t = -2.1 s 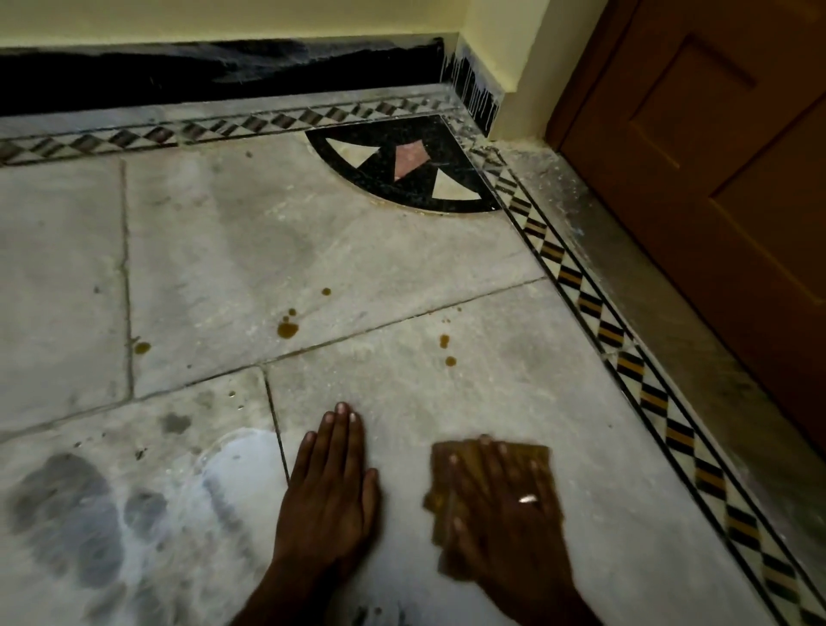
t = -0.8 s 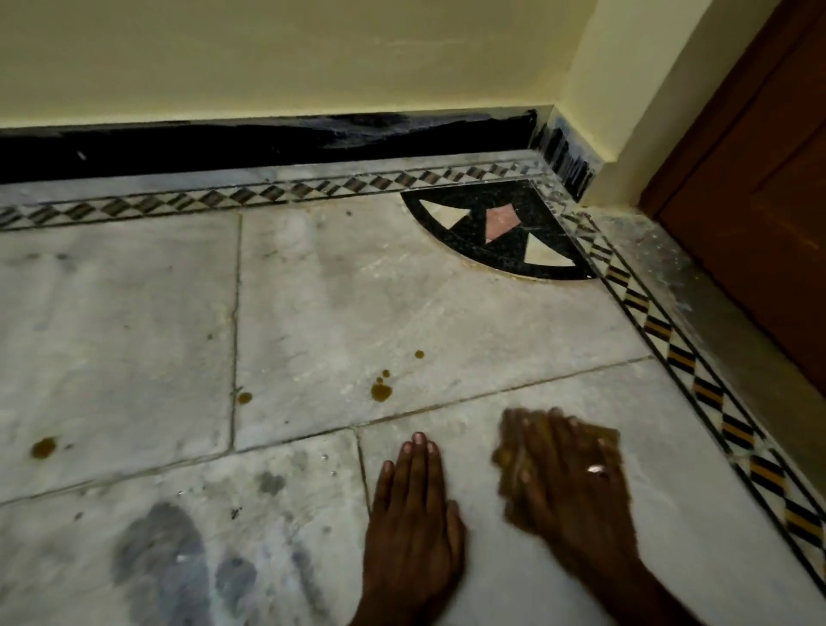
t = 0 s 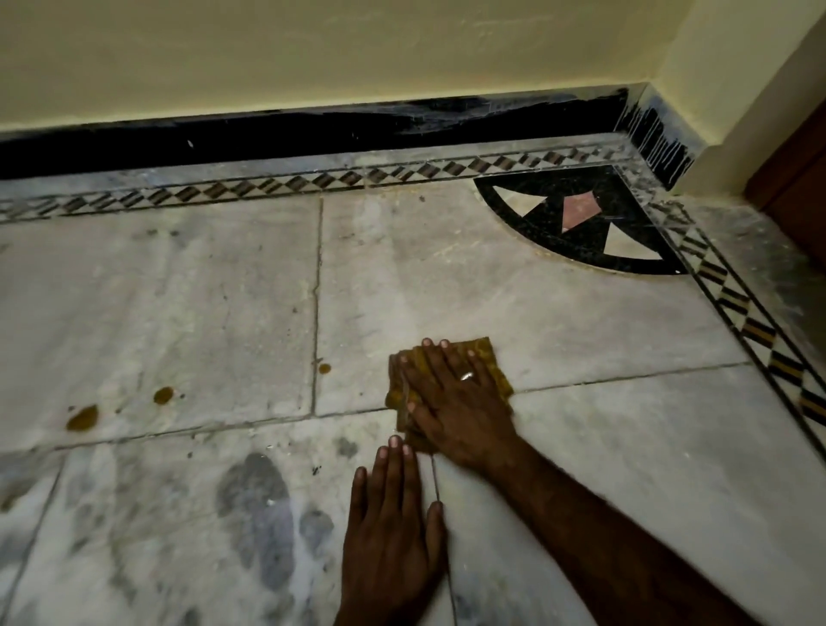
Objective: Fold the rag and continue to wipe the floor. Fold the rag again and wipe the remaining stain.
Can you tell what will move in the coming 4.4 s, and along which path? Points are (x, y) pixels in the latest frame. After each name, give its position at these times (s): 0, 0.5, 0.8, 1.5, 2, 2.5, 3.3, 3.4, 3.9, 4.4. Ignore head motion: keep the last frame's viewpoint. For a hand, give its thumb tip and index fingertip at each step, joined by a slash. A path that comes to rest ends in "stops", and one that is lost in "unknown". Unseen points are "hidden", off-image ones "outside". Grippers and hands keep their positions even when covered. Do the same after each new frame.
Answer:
mustard-yellow patterned rag: (448, 391) (486, 495) (407, 415) (274, 451) (260, 554) (303, 592) (250, 608) (224, 585) (53, 552) (93, 575)
left hand: (428, 504)/(400, 452) (318, 525)/(284, 482) (294, 528)/(263, 487) (206, 544)/(172, 509) (151, 554)/(140, 512) (255, 602)/(247, 525) (185, 590)/(226, 538) (156, 566)/(203, 522) (0, 441)/(68, 456) (54, 495)/(85, 411)
right hand: (419, 402)/(413, 360) (456, 507)/(451, 452) (371, 427)/(372, 377) (237, 473)/(240, 417) (226, 609)/(198, 550) (318, 539)/(324, 518) (241, 563)/(257, 492) (245, 597)/(252, 497) outside/(87, 547) (31, 454)/(19, 450)

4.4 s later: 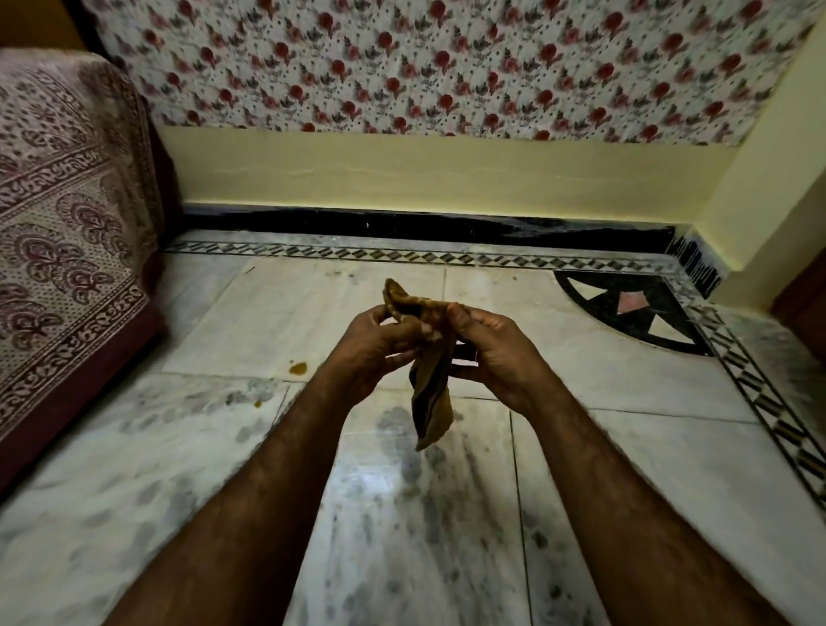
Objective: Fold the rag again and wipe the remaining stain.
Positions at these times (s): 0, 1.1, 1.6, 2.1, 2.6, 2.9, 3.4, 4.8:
mustard-yellow patterned rag: (430, 361) (425, 371) (445, 371) (412, 391) (432, 417) (450, 413) (472, 382) (454, 407)
left hand: (426, 332)/(422, 316) (363, 347)/(344, 304) (420, 394)/(416, 377) (399, 373)/(411, 362) (436, 412)/(452, 390) (476, 463)/(495, 427) (435, 400)/(418, 373) (390, 417)/(381, 396)
right hand: (452, 305)/(430, 312) (495, 343)/(489, 314) (485, 318)/(496, 320) (422, 401)/(421, 384) (445, 359)/(433, 374) (476, 394)/(454, 400) (459, 358)/(459, 353) (433, 411)/(439, 390)

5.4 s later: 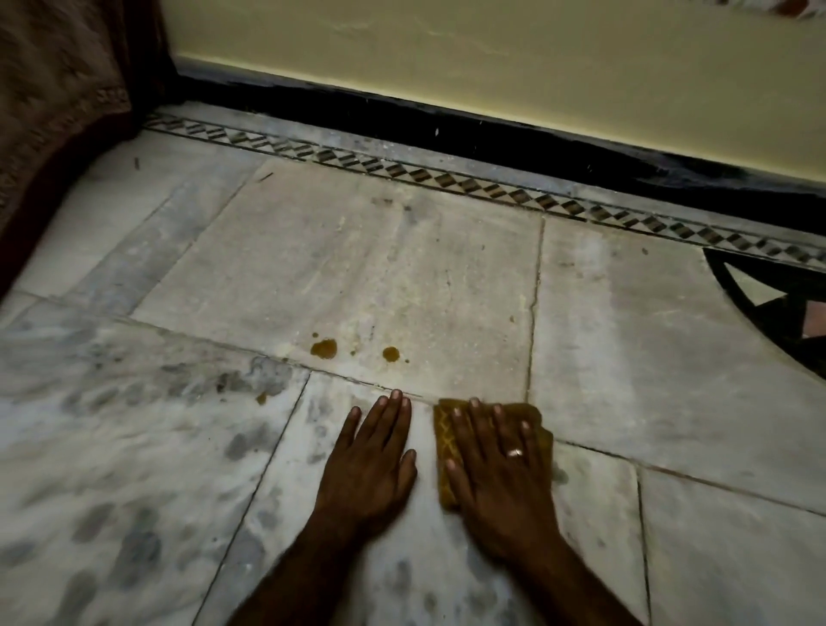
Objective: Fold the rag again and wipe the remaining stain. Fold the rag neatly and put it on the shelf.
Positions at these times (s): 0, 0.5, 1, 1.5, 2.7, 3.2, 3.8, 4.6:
mustard-yellow patterned rag: (493, 452) (446, 389) (439, 350) (440, 386) (284, 348) (379, 346) (697, 464) outside
left hand: (410, 452)/(402, 404) (391, 437)/(366, 398) (345, 446)/(315, 403) (294, 456)/(259, 414) (280, 466)/(234, 418) (269, 455)/(225, 423) (283, 453)/(242, 411) (555, 540)/(574, 574)
right hand: (459, 461)/(467, 414) (409, 393)/(421, 354) (404, 355)/(418, 320) (413, 397)/(420, 357) (247, 372)/(249, 334) (359, 364)/(354, 329) (662, 463)/(698, 451) (597, 598)/(579, 572)

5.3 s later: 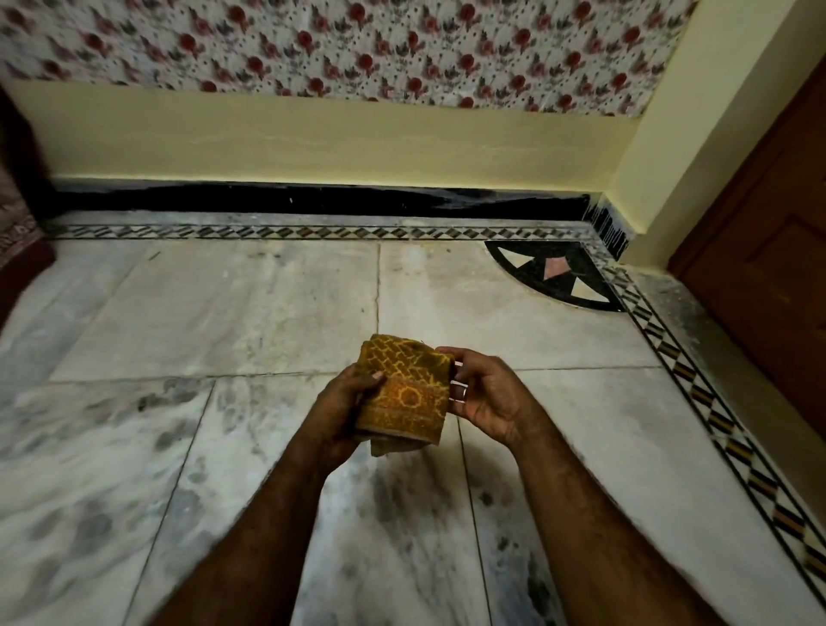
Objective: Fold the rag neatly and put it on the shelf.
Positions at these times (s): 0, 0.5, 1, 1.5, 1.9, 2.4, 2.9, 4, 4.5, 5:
mustard-yellow patterned rag: (403, 394) (387, 374) (369, 370) (382, 383) (383, 375) (392, 364) (400, 335) (380, 330) (364, 269) outside
left hand: (388, 376)/(390, 366) (361, 350)/(377, 356) (313, 318)/(359, 344) (338, 330)/(378, 347) (363, 358)/(367, 360) (371, 370)/(369, 326) (371, 295)/(373, 292) (371, 333)/(359, 302) (355, 270)/(344, 241) outside
right hand: (453, 379)/(430, 359) (437, 375)/(420, 342) (406, 351)/(393, 341) (410, 337)/(410, 337) (401, 378)/(402, 331) (409, 356)/(408, 335) (422, 300)/(424, 294) (397, 319)/(404, 299) (388, 261)/(394, 242) outside

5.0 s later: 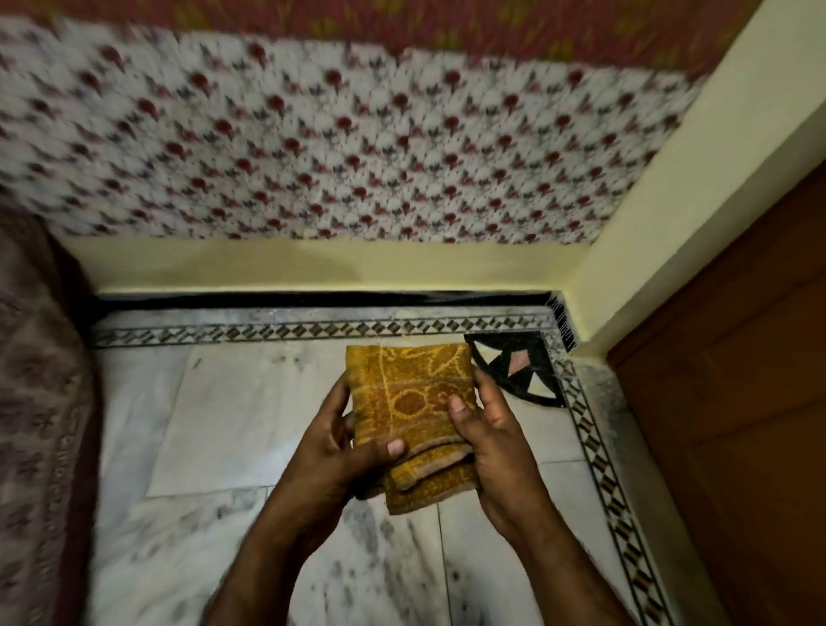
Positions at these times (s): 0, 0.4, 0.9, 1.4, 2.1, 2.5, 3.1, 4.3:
mustard-yellow patterned rag: (413, 419) outside hidden hidden hidden hidden hidden hidden
right hand: (450, 398)/(450, 364) outside unknown

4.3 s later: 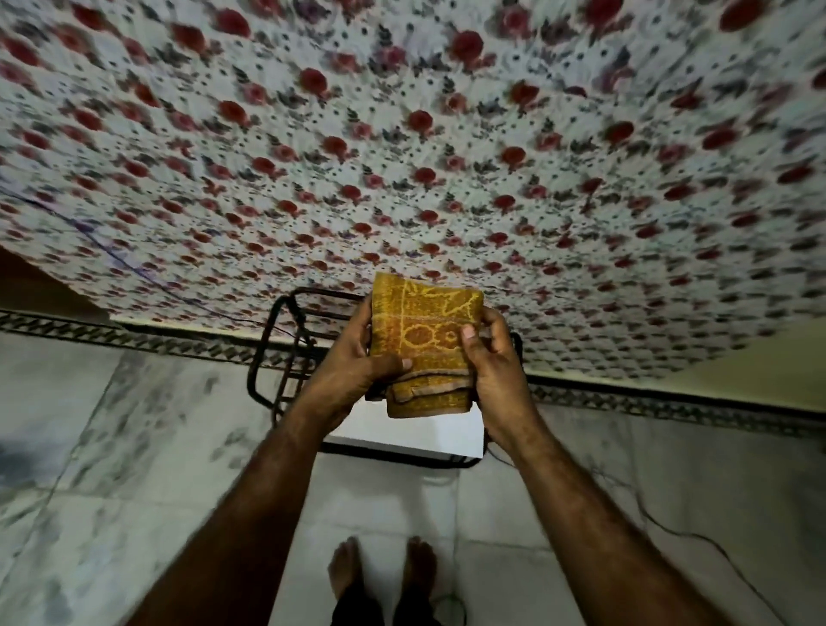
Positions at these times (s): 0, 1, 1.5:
mustard-yellow patterned rag: (426, 342) (453, 397) (452, 400)
left hand: (412, 364)/(389, 294) (441, 407)/(438, 372) (444, 405)/(431, 370)
right hand: (463, 322)/(465, 305) (476, 387)/(478, 380) (472, 391)/(478, 384)

